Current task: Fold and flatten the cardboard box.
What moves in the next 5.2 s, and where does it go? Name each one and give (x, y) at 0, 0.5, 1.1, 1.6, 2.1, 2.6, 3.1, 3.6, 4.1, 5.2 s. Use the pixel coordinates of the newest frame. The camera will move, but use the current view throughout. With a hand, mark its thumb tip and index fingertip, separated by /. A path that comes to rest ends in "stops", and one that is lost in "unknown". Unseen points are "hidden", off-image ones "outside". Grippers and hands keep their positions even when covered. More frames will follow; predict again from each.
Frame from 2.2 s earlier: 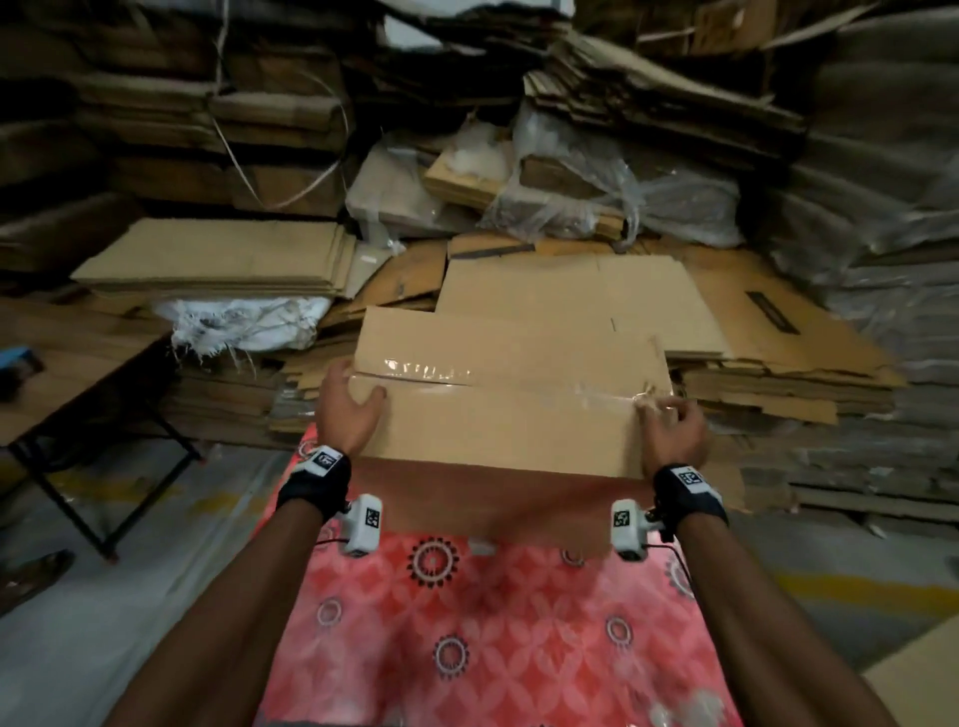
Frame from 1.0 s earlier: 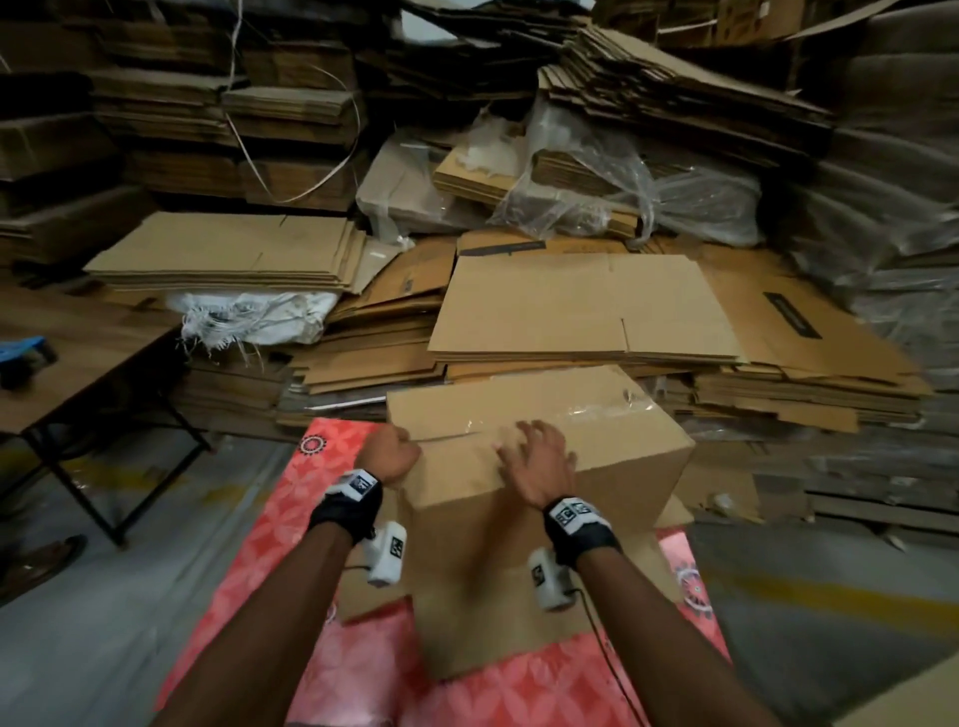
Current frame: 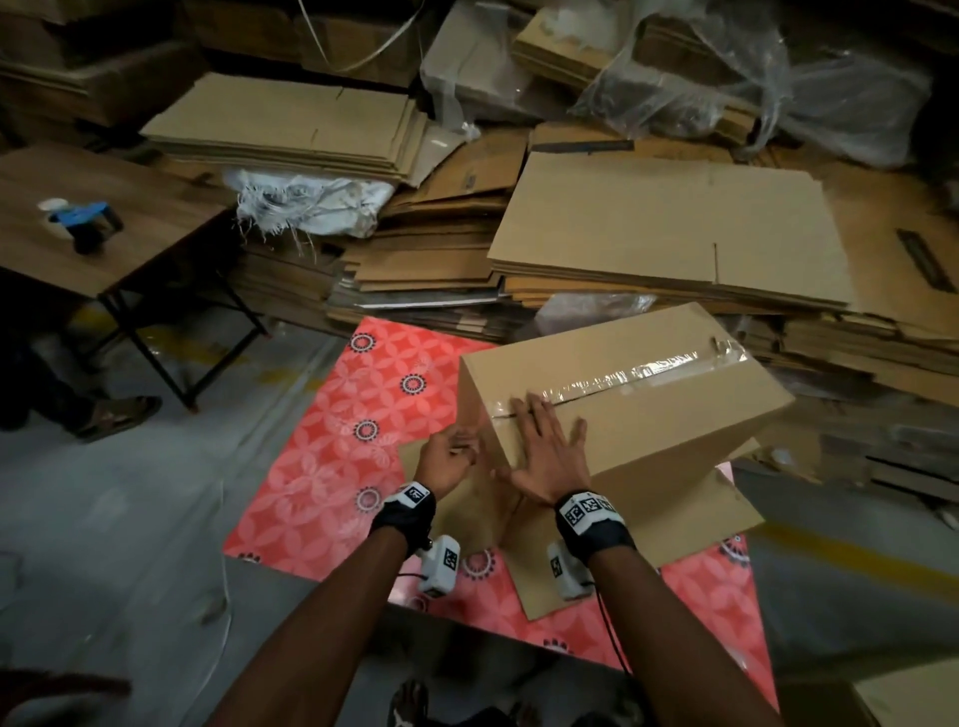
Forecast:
left hand: (473, 455)/(478, 438) (485, 447)/(480, 435) (486, 446)/(485, 439) (484, 445)/(484, 438) (485, 442)/(488, 438) (484, 445)/(485, 442) (481, 443)/(482, 442) (482, 442)/(483, 438) (466, 424)/(464, 431) (538, 479)/(513, 400)
right hand: (491, 469)/(517, 397) (501, 471)/(515, 397) (504, 470)/(514, 395) (503, 469)/(514, 395) (503, 467)/(515, 396) (503, 467)/(515, 396) (504, 465)/(516, 395) (505, 467)/(516, 395) (505, 465)/(515, 396) (537, 417)/(528, 408)

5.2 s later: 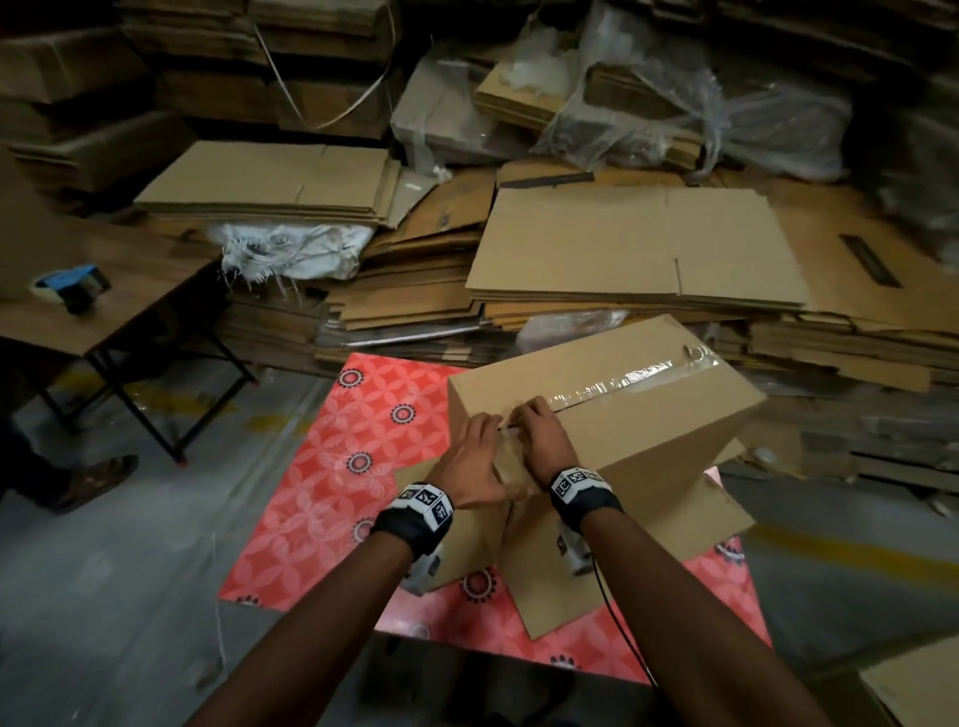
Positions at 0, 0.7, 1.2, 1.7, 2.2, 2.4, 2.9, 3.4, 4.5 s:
brown cardboard box: (599, 447) (579, 485) (578, 480) (573, 488) (564, 488) (548, 481) (526, 484) (524, 483) (520, 472)
strip of clear packing tape: (599, 390) (608, 428) (607, 434) (627, 436) (634, 434) (634, 433) (627, 433) (624, 439) (677, 433)
left hand: (529, 489)/(499, 416) (496, 478)/(482, 402) (497, 493)/(483, 420) (522, 508)/(520, 413) (542, 516)/(533, 416) (514, 505)/(518, 410) (551, 490)/(531, 403) (597, 517)/(587, 421) (622, 526)/(638, 441)
right hand: (524, 431)/(514, 423) (529, 410)/(527, 413) (531, 432)/(532, 426) (558, 419)/(557, 428) (565, 438)/(565, 435) (575, 413)/(576, 425) (601, 431)/(591, 426) (619, 447)/(617, 423) (674, 448)/(678, 418)

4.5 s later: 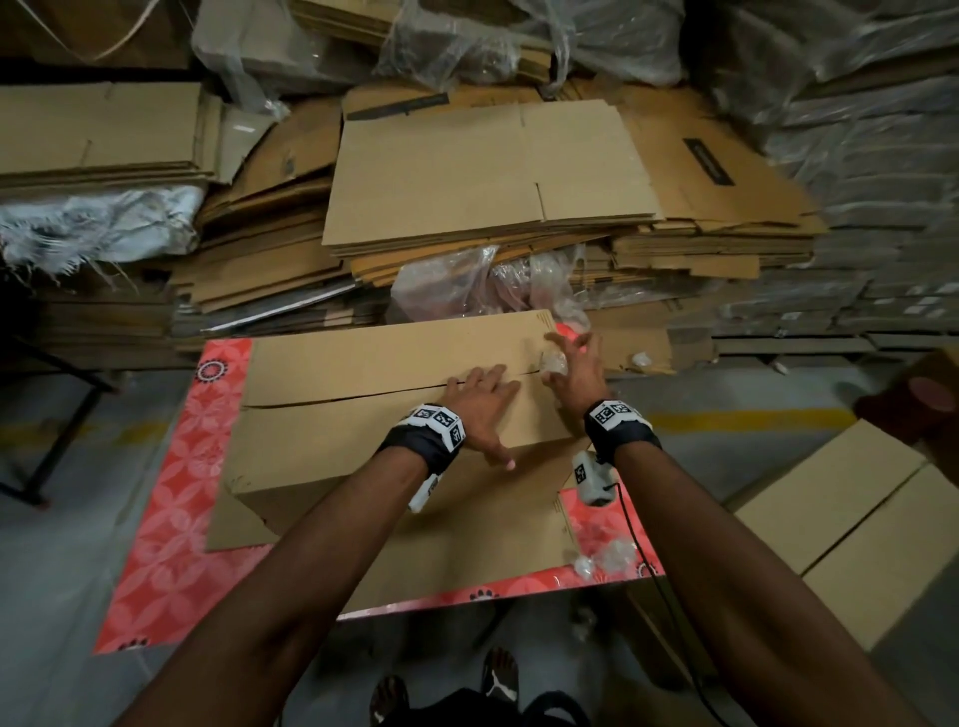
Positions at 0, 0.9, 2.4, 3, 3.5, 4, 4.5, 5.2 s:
brown cardboard box: (402, 438) (384, 443) (377, 424) (356, 434) (314, 431) (310, 436) (332, 456) (334, 438)
strip of clear packing tape: (553, 361) (560, 391) (606, 554) hidden hidden hidden (621, 550) (621, 550)
left hand: (507, 466)/(513, 379) (522, 473)/(512, 385) (537, 443)/(523, 378) (442, 499)/(486, 425) (312, 456)/(328, 422) (420, 495)/(412, 453) (308, 479)/(288, 446) (311, 506)/(320, 471)
right hand: (548, 378)/(548, 348) (546, 388)/(554, 391) (598, 519)/(618, 525) (511, 415)/(513, 391) (420, 440)/(437, 392) (425, 448)/(435, 405) (411, 455)/(417, 418) (435, 424)/(420, 399)

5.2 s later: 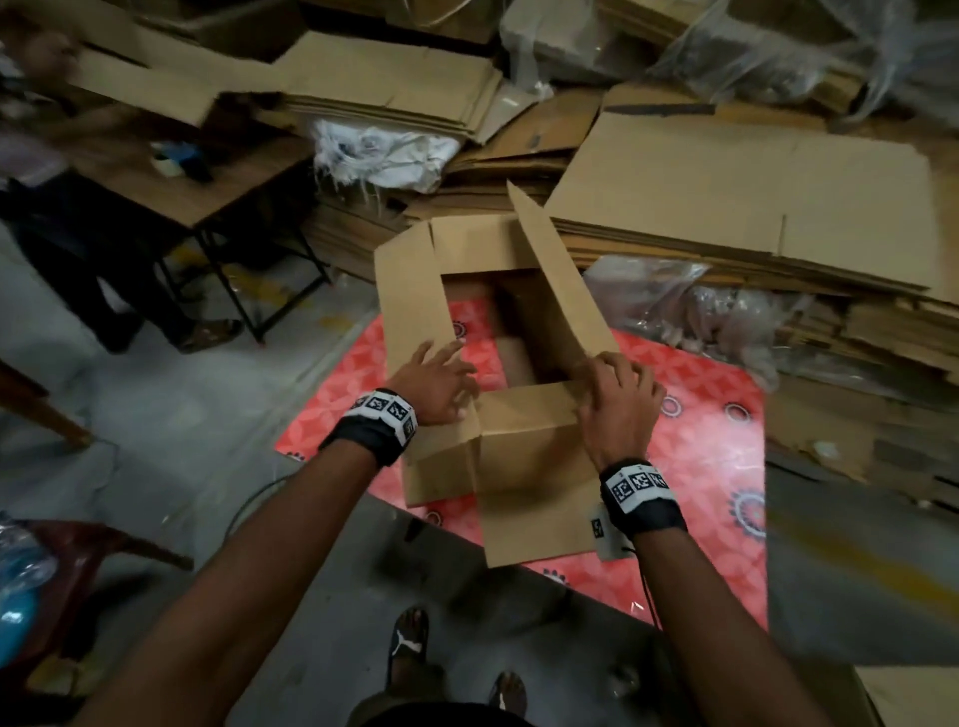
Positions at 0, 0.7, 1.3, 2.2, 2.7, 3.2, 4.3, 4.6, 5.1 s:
brown cardboard box: (502, 367) (501, 359) (488, 346) (530, 340) (552, 335) (535, 317) (514, 307) (520, 315) (509, 311)
left hand: (461, 414)/(476, 392) (479, 413)/(485, 395) (529, 424)/(496, 390) (585, 409)/(566, 391) (471, 327)/(473, 314) (465, 311)/(451, 315) (382, 245)/(388, 224) (369, 295)/(362, 290) (359, 352)/(364, 346)
right hand: (593, 394)/(589, 366) (629, 389)/(651, 387) (522, 387)/(520, 383) (623, 422)/(659, 423) (553, 399)/(563, 363) (485, 341)/(491, 325) (480, 349)/(487, 336) (481, 344)/(489, 333) (467, 406)/(511, 353)

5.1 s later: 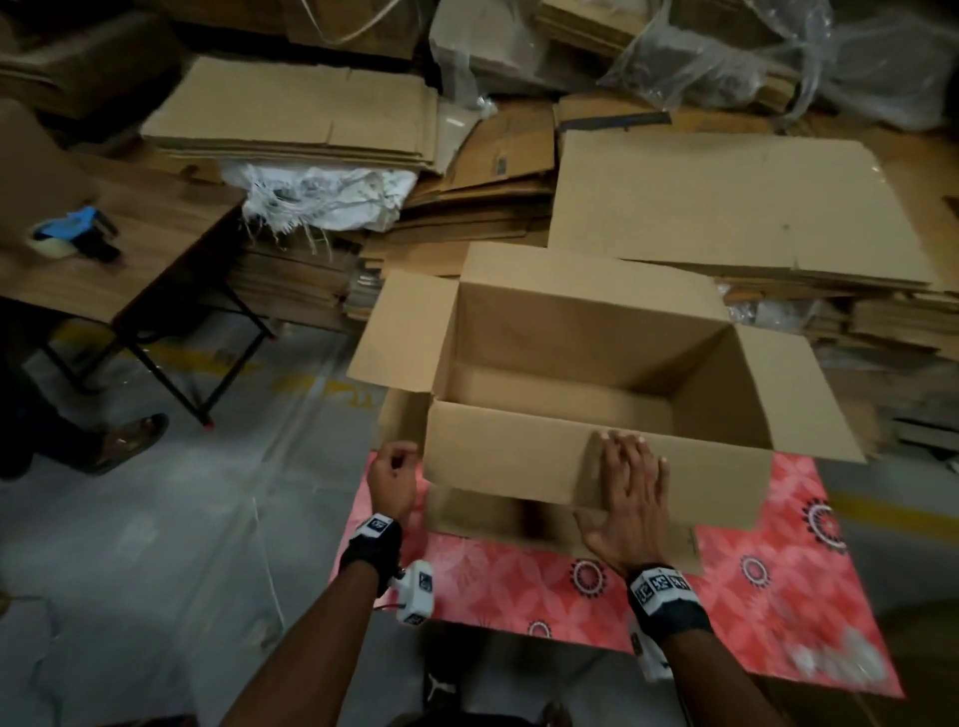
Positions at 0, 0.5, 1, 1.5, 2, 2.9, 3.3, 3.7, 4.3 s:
brown cardboard box: (592, 390) (591, 390) (619, 391) (602, 392) (630, 395) (584, 449) (523, 459) (527, 473) (506, 460)
left hand: (410, 461)/(417, 454) (456, 414)/(453, 415) (486, 406)/(460, 400) (492, 468)/(458, 432) (510, 396)/(465, 349) (486, 409)/(453, 365) (470, 471)/(438, 426) (494, 550)/(481, 510) (500, 573)/(485, 558)
right hand: (570, 508)/(609, 440) (673, 421)/(763, 401) (698, 425)/(773, 421) (704, 493)/(738, 468) (749, 411)/(801, 386) (678, 443)/(722, 411) (612, 483)/(636, 446) (583, 554)/(588, 518) (577, 603)/(575, 545)

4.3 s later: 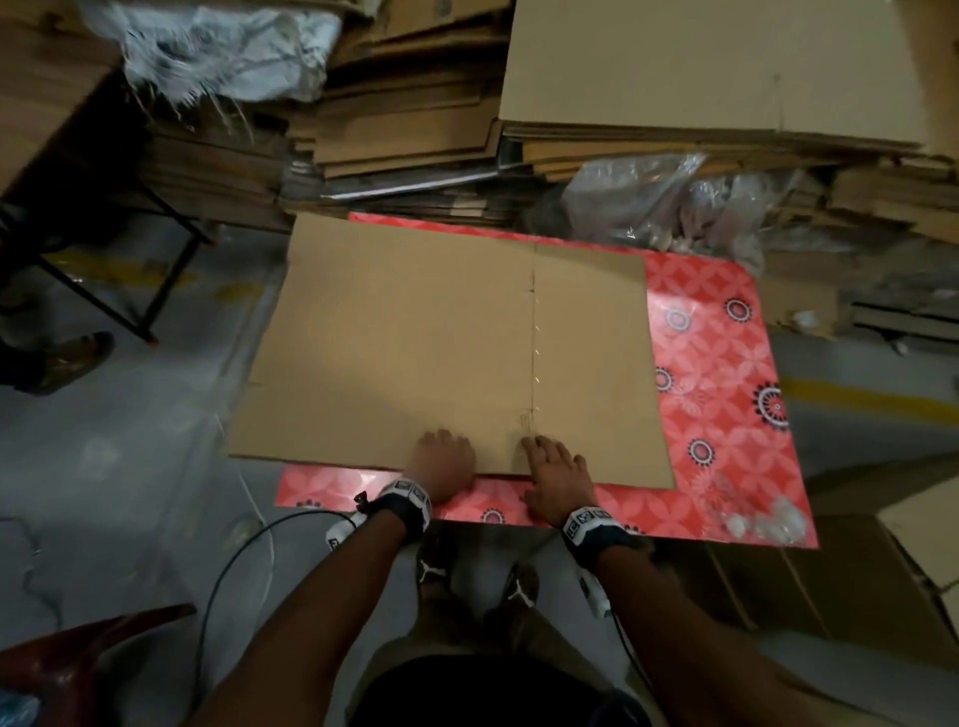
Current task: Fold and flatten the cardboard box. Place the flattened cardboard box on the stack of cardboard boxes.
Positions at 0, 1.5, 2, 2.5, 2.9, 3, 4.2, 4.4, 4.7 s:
brown cardboard box: (457, 360) (670, 246) (720, 242) (746, 232) (771, 206) (796, 177) outside outside outside
left hand: (453, 470)/(439, 456) (456, 232)/(546, 127) (542, 353)/(620, 183) (561, 203)/(593, 122) (619, 140)/(622, 121) (642, 104)/(650, 77) outside outside outside
right hand: (529, 492)/(528, 439) (814, 176)/(819, 168) (890, 148)/(898, 150) (907, 139)/(917, 140) outside outside outside outside (887, 23)/outside

